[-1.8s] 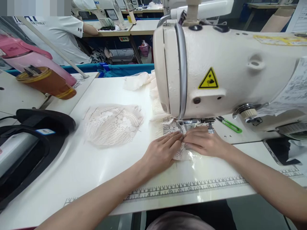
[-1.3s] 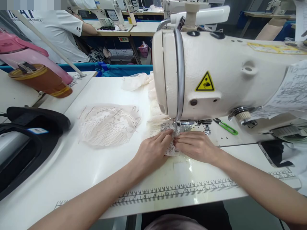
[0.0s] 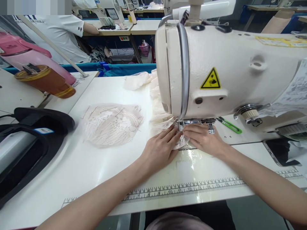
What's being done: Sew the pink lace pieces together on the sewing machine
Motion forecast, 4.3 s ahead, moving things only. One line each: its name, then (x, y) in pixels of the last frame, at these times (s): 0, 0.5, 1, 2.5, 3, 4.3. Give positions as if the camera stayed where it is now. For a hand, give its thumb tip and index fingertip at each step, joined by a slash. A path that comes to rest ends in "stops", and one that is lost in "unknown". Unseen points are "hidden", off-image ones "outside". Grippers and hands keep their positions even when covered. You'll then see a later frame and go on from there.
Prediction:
pink lace piece: (177, 134) (176, 131) (172, 128) (168, 124) (168, 125) (167, 122)
left hand: (176, 145)/(182, 132) (177, 141)/(183, 133) (174, 139)/(178, 137) (179, 139)/(181, 129) (176, 139)/(180, 136) (173, 137)/(179, 129)

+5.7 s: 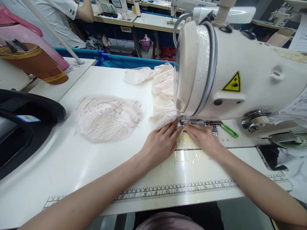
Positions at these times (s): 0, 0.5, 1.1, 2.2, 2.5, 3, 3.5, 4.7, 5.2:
pink lace piece: (167, 121) (168, 120) (167, 118) (172, 114) (171, 114) (171, 114) (171, 114) (171, 114) hidden
pink lace piece: (108, 118) (108, 118) (108, 118) (108, 118) (110, 117) (176, 157) (178, 152) (174, 140) (174, 135)
left hand: (176, 138)/(182, 127) (177, 138)/(180, 128) (177, 137)/(179, 125) (166, 103)/(172, 100) (132, 128)/(129, 117) (191, 176)/(189, 165) (184, 152)/(183, 142) (181, 139)/(184, 128) (185, 148)/(187, 135)
right hand: (188, 130)/(181, 128) (183, 137)/(181, 132) (182, 136)/(181, 127) (192, 130)/(189, 126) (191, 130)/(187, 129) (193, 134)/(184, 130) (194, 137)/(182, 141) (193, 133)/(185, 132) (196, 134)/(186, 136)

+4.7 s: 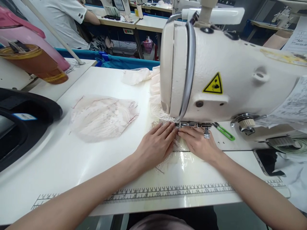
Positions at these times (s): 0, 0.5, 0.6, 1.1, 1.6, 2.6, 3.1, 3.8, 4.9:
pink lace piece: (166, 142) (166, 136) (167, 135) (168, 135) (170, 134) (170, 133) (170, 132) (166, 130) (165, 128)
left hand: (174, 141)/(178, 130) (177, 150)/(180, 137) (177, 176)/(178, 155) (164, 144)/(162, 140) (168, 137)/(169, 143) (168, 145)/(177, 132) (171, 142)/(178, 130) (162, 141)/(173, 131) (172, 142)/(174, 129)
right hand: (187, 135)/(179, 134) (190, 136)/(179, 138) (192, 138)/(179, 140) (181, 145)/(176, 144) (181, 141)/(175, 139) (180, 141)/(175, 142) (182, 139)/(176, 139) (179, 139)/(173, 140) (182, 136)/(176, 137)

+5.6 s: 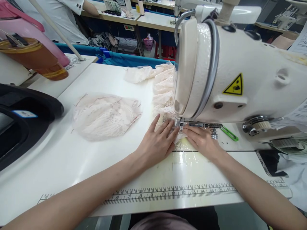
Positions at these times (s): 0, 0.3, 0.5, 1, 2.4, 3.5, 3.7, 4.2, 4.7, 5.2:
pink lace piece: (170, 126) (170, 126) (171, 126) (174, 132) (175, 133) (174, 134) (174, 132) (170, 127) (169, 123) (167, 121)
left hand: (176, 140)/(180, 129) (174, 138)/(178, 138) (173, 136)/(175, 139) (171, 140)/(172, 140) (170, 145)/(180, 132) (175, 147)/(183, 131) (175, 147)/(183, 131) (177, 141)/(177, 137) (173, 135)/(175, 133) (171, 136)/(178, 130)
right hand: (192, 134)/(182, 132) (191, 135)/(181, 134) (189, 134)/(181, 135) (184, 140)/(180, 144) (181, 147)/(177, 150) (188, 139)/(183, 140) (188, 138)/(183, 139) (184, 141)/(178, 144) (183, 138)/(178, 139) (185, 136)/(178, 135)

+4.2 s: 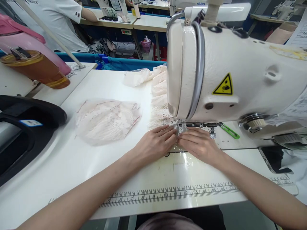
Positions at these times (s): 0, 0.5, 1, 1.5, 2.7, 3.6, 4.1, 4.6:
pink lace piece: (169, 128) (168, 124) (166, 123) (166, 121) (165, 119) stops
pink lace piece: (108, 121) (108, 121) (108, 121) (108, 121) (108, 121) (108, 121) (112, 118) (56, 111)
left hand: (176, 142)/(177, 137) (172, 136)/(175, 134) (171, 137)/(178, 130) (172, 138)/(179, 130) (173, 137)/(179, 128) (177, 138)/(180, 129) (126, 123)/(125, 127) (8, 93)/(60, 102)
right hand: (184, 142)/(179, 144) (183, 138)/(178, 140) (185, 136)/(177, 135) (185, 133)/(181, 130) (184, 137)/(181, 131) (187, 134)/(187, 131) (192, 134)/(192, 135) (191, 136)/(191, 137)

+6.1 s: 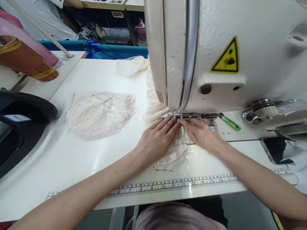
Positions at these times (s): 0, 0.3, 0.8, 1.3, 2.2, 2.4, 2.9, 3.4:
pink lace piece: (172, 147) (171, 147) (173, 145) (172, 139) (172, 135) (171, 134) stops
left hand: (176, 134)/(180, 124) (176, 135)/(181, 123) (178, 134)/(181, 122) (173, 167)/(173, 163) (174, 141)/(173, 147) (171, 141)/(173, 145) (172, 146)/(177, 141) (174, 142)/(181, 137)
right hand: (189, 127)/(179, 121) (188, 126)/(178, 121) (192, 125)/(182, 122) (191, 136)/(187, 144) (182, 144)/(181, 143) (185, 144)/(180, 144) (184, 143)/(179, 142) (186, 137)/(180, 136)

